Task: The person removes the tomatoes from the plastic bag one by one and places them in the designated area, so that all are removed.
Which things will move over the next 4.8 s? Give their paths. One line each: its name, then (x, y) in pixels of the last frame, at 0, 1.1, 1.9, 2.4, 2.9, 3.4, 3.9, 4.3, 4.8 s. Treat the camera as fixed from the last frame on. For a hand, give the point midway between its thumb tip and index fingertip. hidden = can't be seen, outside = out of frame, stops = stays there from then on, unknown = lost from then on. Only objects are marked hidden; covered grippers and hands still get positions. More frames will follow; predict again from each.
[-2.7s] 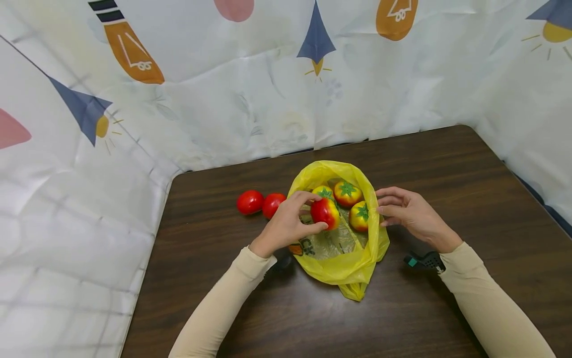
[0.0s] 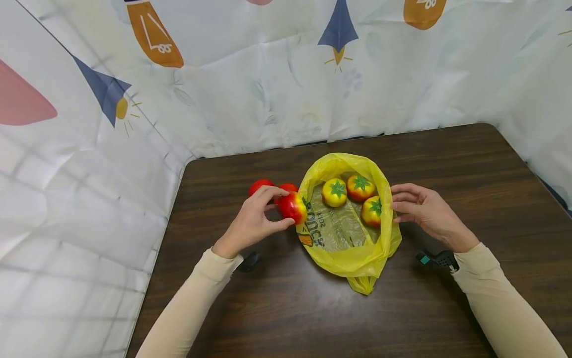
red and yellow tomato: (293, 208) (277, 215) (278, 218) (278, 219) (277, 219) (286, 216) stops
left hand: (282, 211) (267, 220) (269, 222) (271, 222) (269, 219) (268, 212) (281, 203) (293, 196) (310, 191)

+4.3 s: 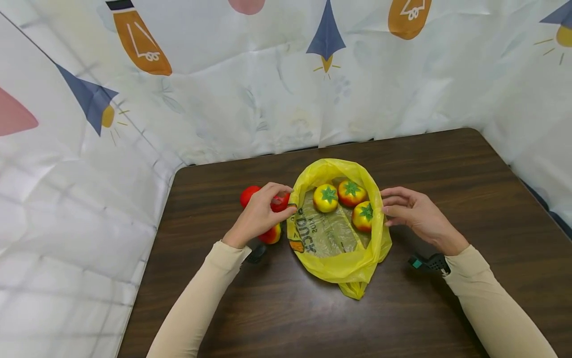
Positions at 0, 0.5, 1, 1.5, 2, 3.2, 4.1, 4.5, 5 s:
left hand: (285, 202) (301, 197) (308, 192) (316, 192) (317, 195) (318, 197) (317, 200) stops

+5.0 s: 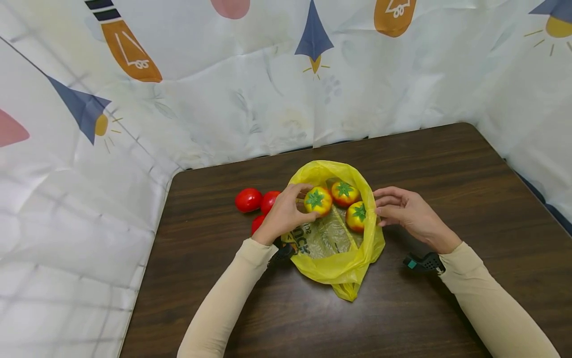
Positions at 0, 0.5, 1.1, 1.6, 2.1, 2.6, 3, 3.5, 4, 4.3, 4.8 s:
yellow tomato with green top: (317, 202) (313, 202) (300, 203) (283, 204) (267, 202) (252, 204) (244, 207) (234, 212) (232, 217) (233, 219) (235, 223)
left hand: (308, 202) (304, 204) (290, 204) (274, 206) (258, 205) (244, 206) (235, 210) (226, 215) (224, 221) unknown

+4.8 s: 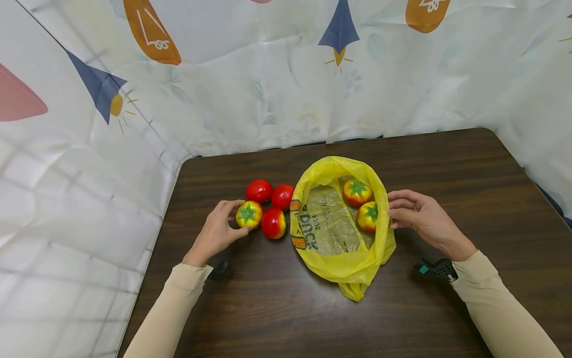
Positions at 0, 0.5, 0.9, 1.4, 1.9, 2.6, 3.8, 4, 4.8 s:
left hand: (237, 217) (236, 216) (233, 214) (240, 200) (270, 189) (305, 184) (345, 190) stops

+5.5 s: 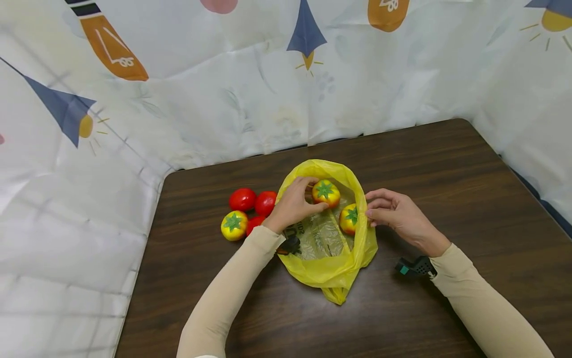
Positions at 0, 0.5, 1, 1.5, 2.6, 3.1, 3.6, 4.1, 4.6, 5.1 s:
red and yellow tomato with green top: (326, 194) (320, 193) (313, 192) (302, 190) (268, 190) (250, 191) (232, 194) (215, 195) (206, 199) (205, 205)
left hand: (316, 194) (309, 194) (302, 192) (291, 189) (256, 188) (239, 191) (220, 195) (203, 197) (196, 201) (196, 207)

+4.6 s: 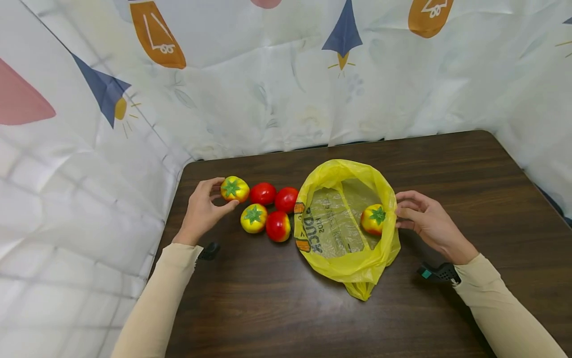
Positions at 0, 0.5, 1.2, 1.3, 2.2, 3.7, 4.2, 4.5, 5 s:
left hand: (220, 192) (219, 198) (222, 201) (222, 201) (215, 197) (279, 184) (314, 189) (330, 191) (346, 194)

